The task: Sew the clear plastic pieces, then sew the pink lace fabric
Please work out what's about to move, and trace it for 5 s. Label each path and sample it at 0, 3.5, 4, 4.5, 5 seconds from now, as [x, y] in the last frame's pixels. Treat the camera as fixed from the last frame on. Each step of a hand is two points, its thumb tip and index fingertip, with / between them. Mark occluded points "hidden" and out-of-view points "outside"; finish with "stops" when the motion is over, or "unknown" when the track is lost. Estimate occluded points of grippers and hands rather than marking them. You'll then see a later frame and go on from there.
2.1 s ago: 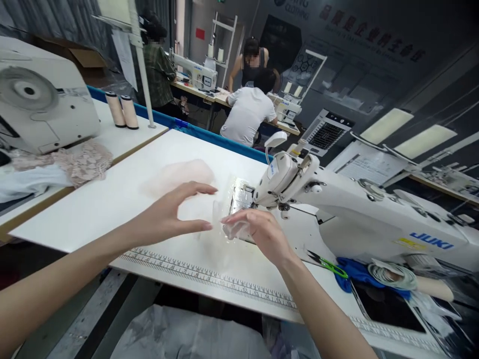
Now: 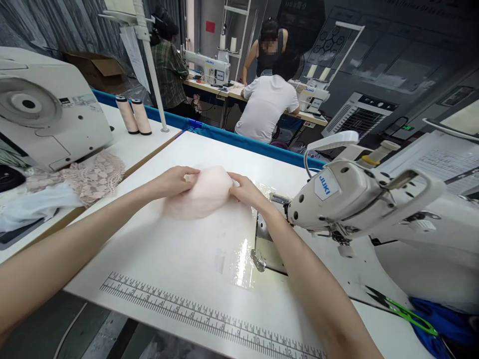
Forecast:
stack of translucent pinkish pieces: [201, 195] hidden hidden [170, 218] [170, 218]
right hand: [234, 192]/[223, 174] outside outside unknown

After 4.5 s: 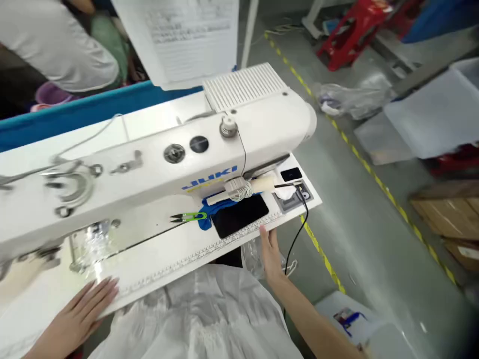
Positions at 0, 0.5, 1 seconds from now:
green thread snips: [189, 216] [189, 216] [196, 228]
black smartphone with silver edge: [239, 215] [239, 215] [244, 228]

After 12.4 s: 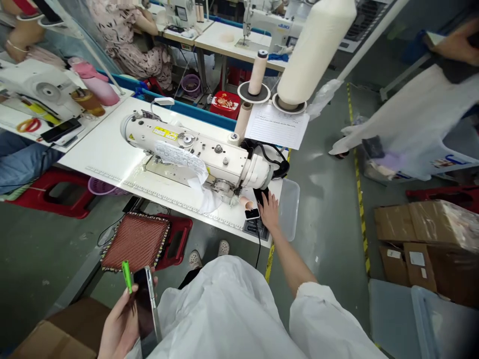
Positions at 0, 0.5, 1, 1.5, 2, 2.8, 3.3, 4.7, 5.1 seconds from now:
green thread snips: [127, 277] [128, 276] [126, 262] [167, 236] [168, 246] [157, 216] [179, 192] [185, 187] hidden
black smartphone with silver edge: [146, 309] [143, 309] [146, 288] [183, 261] [223, 230] [213, 202] stops
left hand: [133, 288]/[131, 288] [139, 281]/[140, 282] [132, 263]/[139, 257] [172, 240]/[178, 237] [173, 249]/[177, 248] [155, 220]/[158, 222] [180, 194]/[181, 195] [186, 191]/[186, 189] [193, 170]/[192, 166]
right hand: [259, 202]/[261, 193] [244, 217]/[247, 201] [232, 219]/[232, 208] [190, 267]/[189, 258] [223, 231]/[220, 232] [207, 214]/[206, 216] [239, 218]/[236, 217] [223, 215]/[219, 217] [227, 227]/[222, 229]

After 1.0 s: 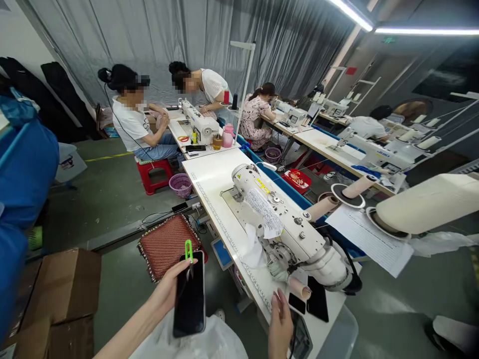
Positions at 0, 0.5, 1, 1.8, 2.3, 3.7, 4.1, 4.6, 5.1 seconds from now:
green thread snips: [189, 256] [222, 260] [211, 269] [213, 235] [234, 228] [240, 227] hidden hidden hidden
black smartphone with silver edge: [190, 294] [223, 297] [256, 299] [257, 259] [257, 259] [257, 259] [257, 259] [257, 259] hidden
white fabric scrap: [253, 247] [253, 247] [253, 247] [253, 247] [253, 247] [253, 247] [253, 247] [254, 230] [251, 253]
left hand: [193, 261]/[196, 260] [225, 267]/[227, 269] [214, 276]/[215, 277] [211, 237]/[210, 241] [236, 230]/[234, 231] [240, 230]/[239, 228] [256, 217]/[255, 214] [252, 230]/[253, 225] [241, 238]/[247, 242]
right hand: [277, 296]/[276, 282] [227, 310]/[225, 299] [256, 301]/[251, 298] [247, 267]/[242, 267] [274, 301]/[269, 296] [259, 281]/[252, 279] [258, 298]/[250, 295] [262, 286]/[262, 285] [268, 269]/[264, 267]

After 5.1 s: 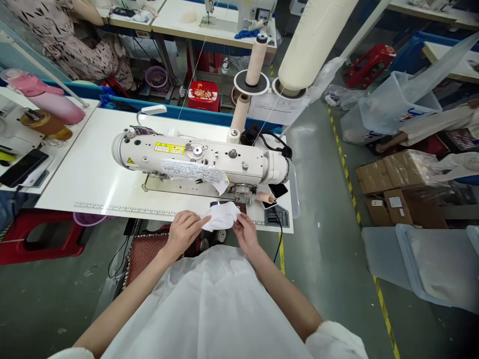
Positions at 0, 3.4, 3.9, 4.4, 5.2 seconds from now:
pink lace fabric stack: hidden [109, 126] [110, 127] [110, 128] [90, 182]
left hand: [201, 223]/[210, 218] [95, 107]/[91, 104] unknown

